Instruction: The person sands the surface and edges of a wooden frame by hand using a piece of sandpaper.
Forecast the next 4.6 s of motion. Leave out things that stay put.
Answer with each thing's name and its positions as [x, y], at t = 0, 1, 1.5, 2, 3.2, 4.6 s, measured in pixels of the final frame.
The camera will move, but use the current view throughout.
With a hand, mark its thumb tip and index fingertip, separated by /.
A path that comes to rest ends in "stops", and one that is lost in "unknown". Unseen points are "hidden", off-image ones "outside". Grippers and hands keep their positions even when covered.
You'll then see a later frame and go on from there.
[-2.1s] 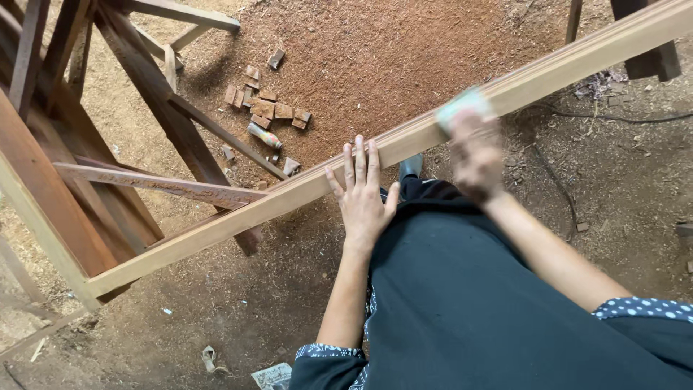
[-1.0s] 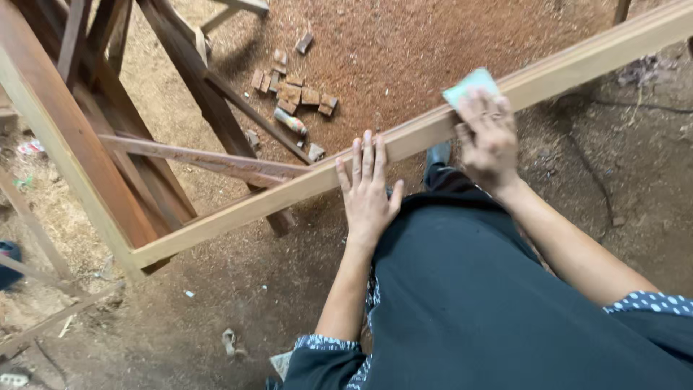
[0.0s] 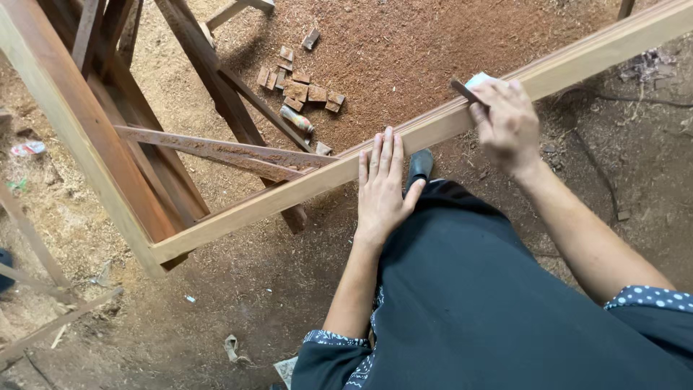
light green sandpaper: [478, 90] [405, 129] [405, 152] [417, 137] [359, 165] [441, 122]
left hand: [422, 182]/[393, 136] [395, 193]/[360, 155] [392, 195]/[351, 160] [371, 201]/[331, 171] [342, 213]/[316, 176] [347, 211]/[314, 172]
right hand: [471, 99]/[468, 90] [394, 158]/[389, 129] [403, 177]/[388, 150] [408, 168]/[400, 136] [354, 185]/[347, 160] [420, 142]/[420, 113]

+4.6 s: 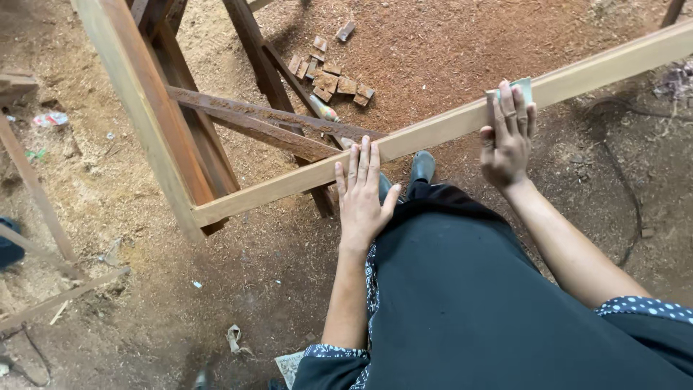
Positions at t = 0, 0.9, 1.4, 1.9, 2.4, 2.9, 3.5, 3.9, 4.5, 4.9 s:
light green sandpaper: [510, 100] [441, 141] [404, 140] [381, 149] [349, 159] [388, 139] [344, 161] [347, 152] [322, 161] [299, 176]
left hand: [399, 188]/[371, 144] [350, 200]/[317, 171] [340, 217]/[303, 177] [337, 218]/[299, 172] [305, 200]/[287, 169] [310, 198]/[291, 168] [306, 194]/[293, 164] [310, 195]/[290, 166] [309, 203]/[279, 179] [290, 211]/[257, 189]
right hand: [483, 121]/[488, 90] [415, 171]/[421, 137] [385, 170]/[391, 138] [369, 175]/[363, 151] [354, 175]/[341, 154] [370, 166]/[373, 135] [345, 186]/[334, 162] [337, 169]/[335, 151] [321, 183]/[312, 162] [315, 201]/[290, 174]

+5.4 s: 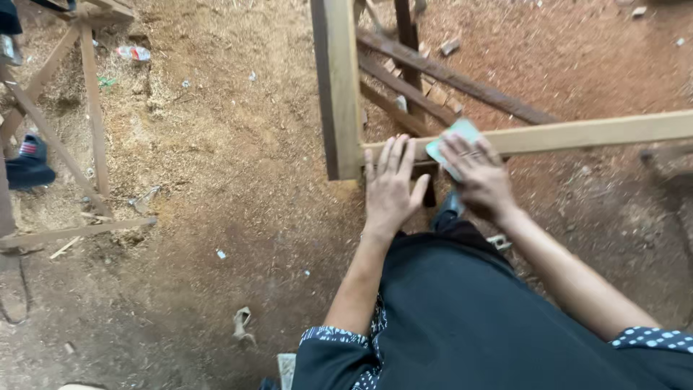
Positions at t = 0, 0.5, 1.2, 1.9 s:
light green sandpaper: [454, 145] [495, 131] [569, 131] [394, 143]
left hand: [427, 178]/[410, 139] [422, 180]/[407, 138] [398, 171]/[386, 142] [360, 187]/[356, 147]
right hand: [449, 171]/[444, 144] [476, 153]/[474, 131] [525, 140]/[532, 122] [379, 168]/[382, 143]

